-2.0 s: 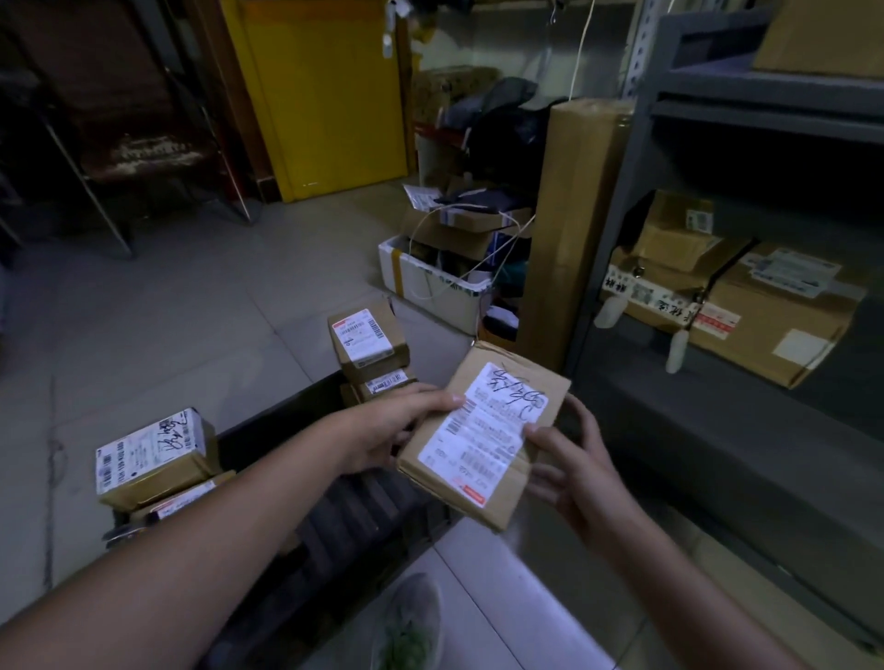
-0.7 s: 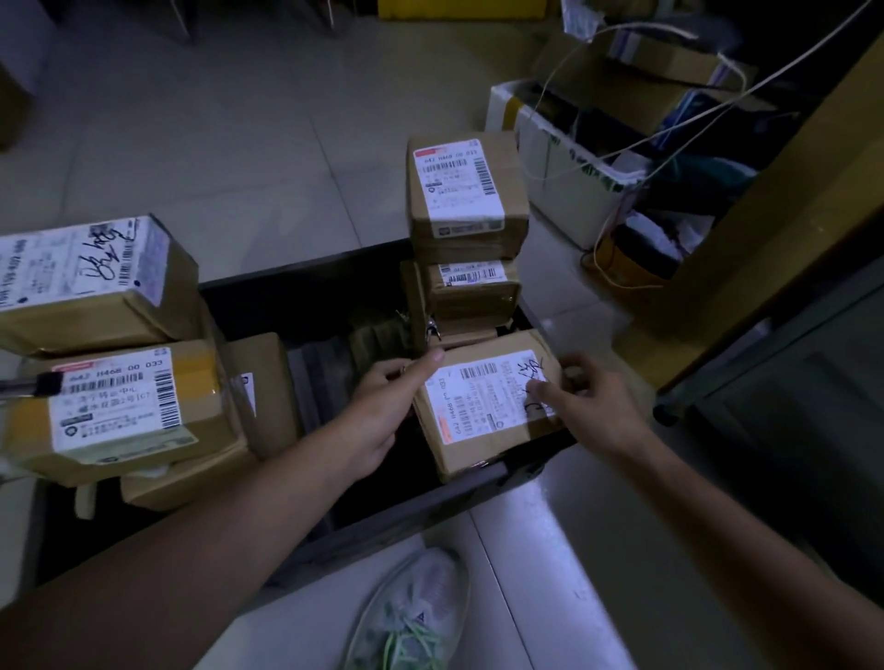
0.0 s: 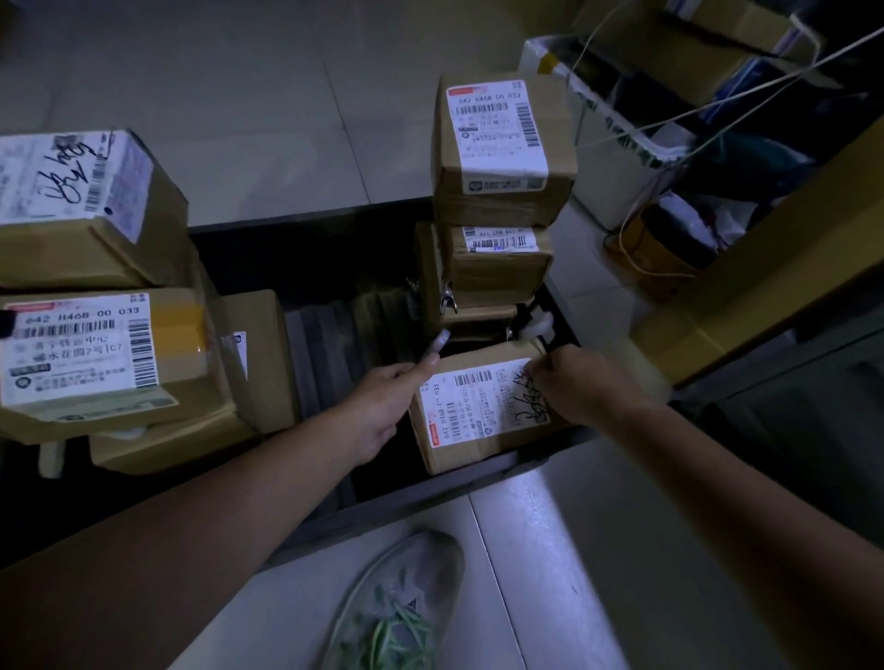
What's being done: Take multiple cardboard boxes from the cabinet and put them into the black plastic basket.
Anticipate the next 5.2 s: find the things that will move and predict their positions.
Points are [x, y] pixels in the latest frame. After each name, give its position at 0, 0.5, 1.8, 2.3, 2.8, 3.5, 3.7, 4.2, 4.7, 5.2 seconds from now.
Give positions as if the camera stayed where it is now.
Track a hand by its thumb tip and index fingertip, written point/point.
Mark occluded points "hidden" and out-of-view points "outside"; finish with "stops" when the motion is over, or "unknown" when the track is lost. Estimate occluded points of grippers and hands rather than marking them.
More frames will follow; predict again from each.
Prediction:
cardboard box with handwritten label: [483, 406] [464, 413] [466, 420] [484, 424] stops
left hand: [439, 355]/[438, 368] [428, 365]/[431, 375] [442, 380]/[430, 397] [530, 352]/[504, 348] outside unknown
right hand: [533, 358]/[543, 375] [514, 374]/[520, 377] [519, 392]/[496, 358] [667, 357]/[670, 333] outside unknown

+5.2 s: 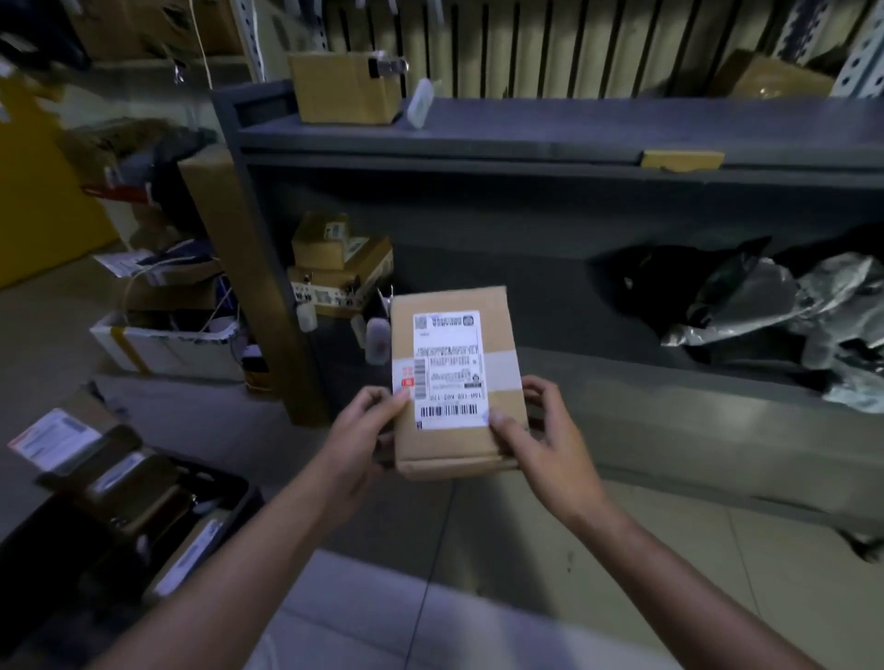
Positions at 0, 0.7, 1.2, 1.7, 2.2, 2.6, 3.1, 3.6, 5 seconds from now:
cardboard box with white and red tape: [456, 381] [461, 394] [468, 464] [478, 469] [480, 457] [484, 452] [479, 416] [459, 375] [462, 352]
left hand: [414, 391]/[401, 407] [419, 419]/[417, 402] [442, 509]/[428, 456] [449, 531]/[429, 450] [443, 517]/[432, 440] [451, 518]/[432, 426] [455, 456]/[428, 400] [441, 387]/[410, 366] [379, 344]/[404, 355]
right hand: [489, 414]/[506, 384] [498, 445]/[518, 413] [515, 519]/[527, 481] [543, 474]/[526, 458] [546, 468]/[525, 450] [556, 461]/[523, 454] [525, 415]/[512, 418] [521, 392]/[504, 375] [469, 434]/[510, 342]

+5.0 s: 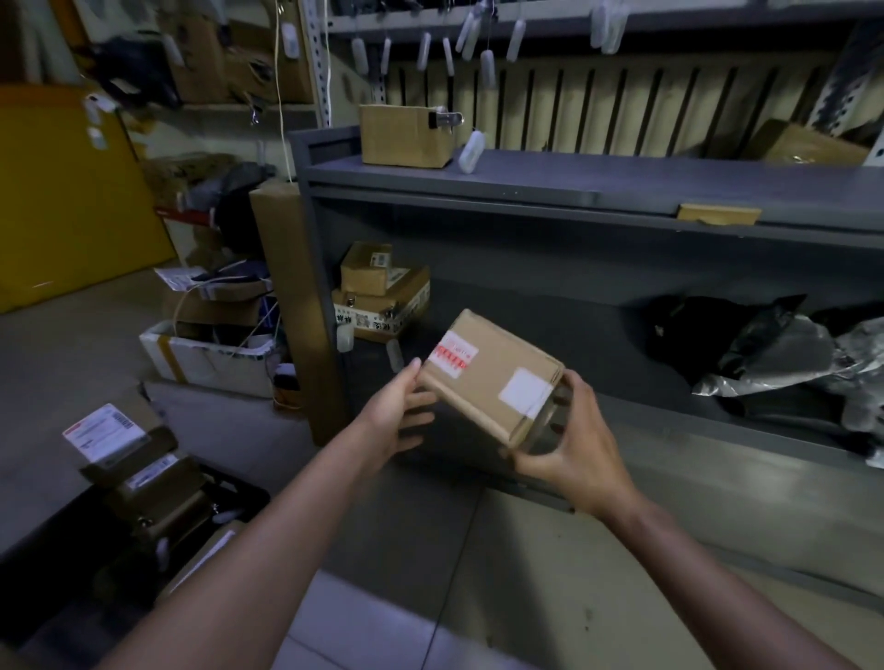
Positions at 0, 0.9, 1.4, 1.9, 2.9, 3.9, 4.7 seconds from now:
cardboard box with white and red tape: [493, 380] [503, 379] [488, 378] [479, 367] [479, 365] [497, 339] [447, 397]
left hand: [419, 362]/[440, 375] [421, 365]/[418, 372] [413, 357]/[414, 360] [408, 349]/[414, 364] [416, 356]/[403, 361] [432, 416]/[422, 405] [427, 368]/[413, 388]
right hand: [501, 455]/[546, 369] [563, 364]/[564, 377] [549, 370]/[534, 398] [536, 368]/[562, 369] [506, 399]/[515, 398] [532, 372]/[540, 368] [475, 484]/[456, 406]

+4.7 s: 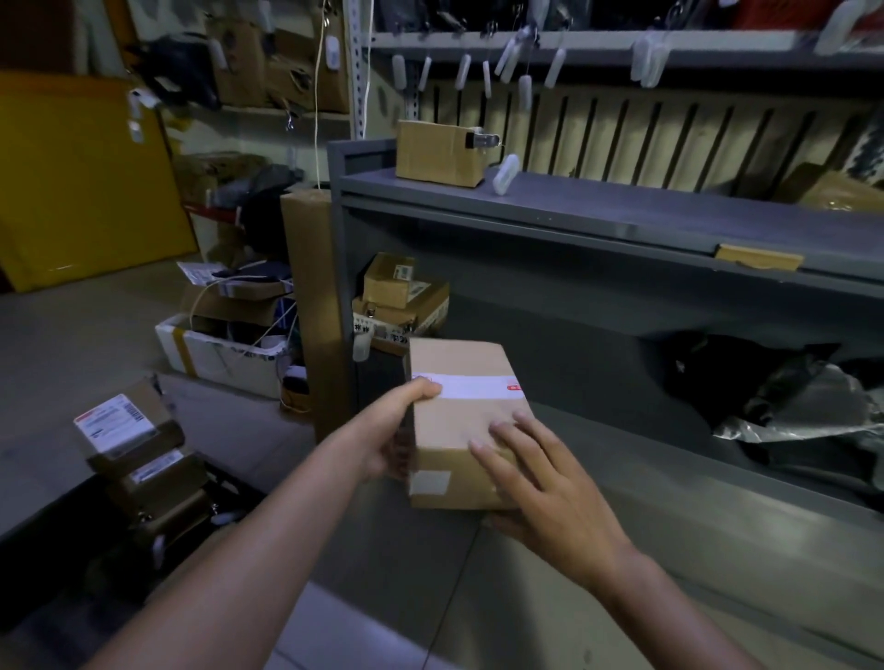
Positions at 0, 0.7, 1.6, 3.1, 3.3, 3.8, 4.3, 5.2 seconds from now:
cardboard box with white and red tape: [467, 421] [492, 425] [482, 426] [337, 402] [281, 415] [204, 448] [185, 493] [180, 522]
left hand: [449, 389]/[430, 407] [462, 479]/[449, 365] [440, 403]/[432, 402] [262, 361]/[273, 386] [223, 389]/[239, 405] [136, 467]/[149, 452] [123, 516]/[120, 509] [133, 551]/[123, 551]
right hand: [489, 514]/[478, 433] [573, 383]/[544, 390] [529, 448]/[538, 401] [402, 399]/[391, 377] [351, 397]/[345, 375] [258, 408]/[262, 397] [227, 448]/[222, 450] [214, 473]/[211, 478]

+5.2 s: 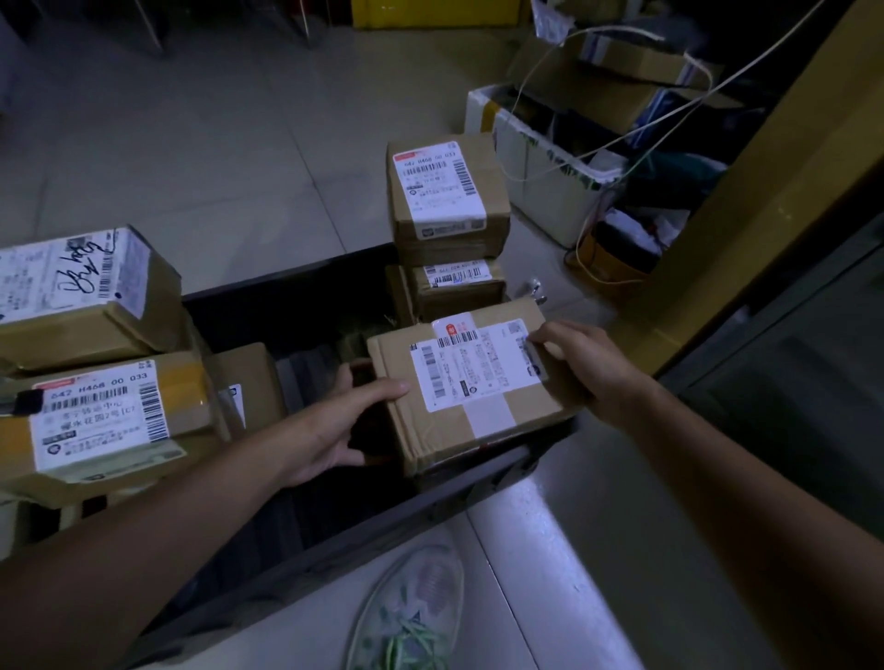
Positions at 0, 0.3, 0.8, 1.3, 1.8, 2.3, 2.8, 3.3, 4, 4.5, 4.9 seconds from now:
cardboard box with white and red tape: [474, 384] [476, 390] [475, 393] [474, 398] [476, 405] stops
left hand: [410, 390]/[391, 369] [417, 395]/[399, 381] [420, 400]/[397, 378] [426, 411]/[394, 380] [420, 374]/[402, 331] outside/[870, 253] unknown
right hand: [528, 331]/[518, 333] [528, 338]/[522, 326] [526, 345]/[522, 333] [526, 351]/[525, 341] [585, 346]/[595, 327] outside unknown

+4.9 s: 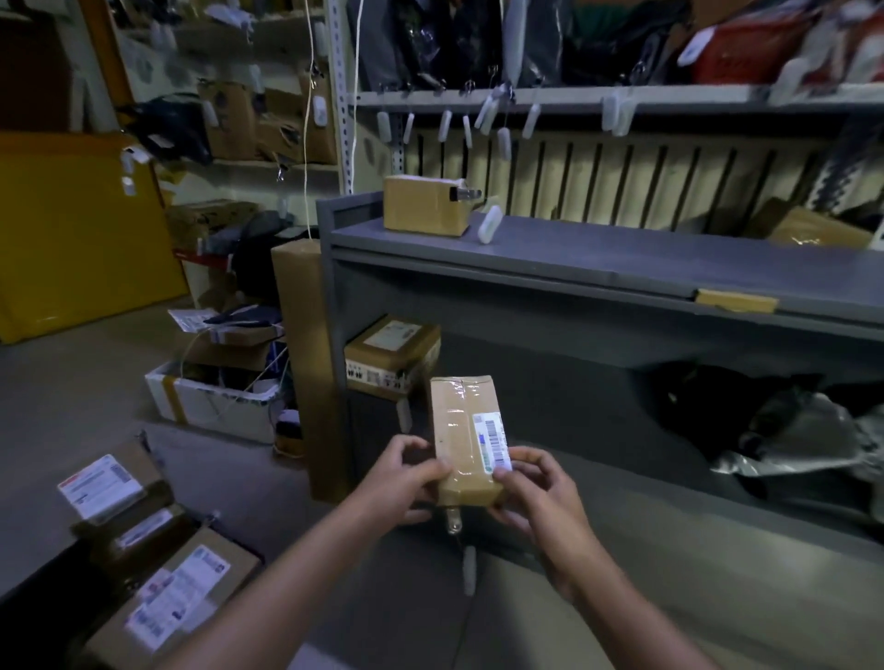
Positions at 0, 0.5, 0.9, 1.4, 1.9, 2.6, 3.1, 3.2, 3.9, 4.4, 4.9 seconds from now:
small narrow cardboard box with barcode sticker: [468, 439] [466, 479] [480, 460] [482, 447] [485, 454] [471, 434] [453, 440] [457, 441] [461, 448] [441, 434] [432, 445]
left hand: [452, 466]/[438, 447] [448, 498]/[435, 489] [467, 493]/[445, 456] [474, 491]/[451, 434] [447, 467]/[449, 408] [442, 437]/[432, 421] [436, 452]/[453, 467] [437, 455]/[456, 482] [422, 464]/[415, 384] [432, 457]/[406, 418] [409, 429]/[412, 452]
right hand: [494, 475]/[499, 460] [496, 522]/[501, 502] [512, 510]/[513, 482] [518, 471]/[507, 452] [515, 460]/[506, 451] [534, 441]/[517, 430] [459, 499]/[486, 415] [449, 502]/[481, 419] [483, 448]/[476, 449] [542, 418]/[503, 422] [493, 436]/[488, 429]

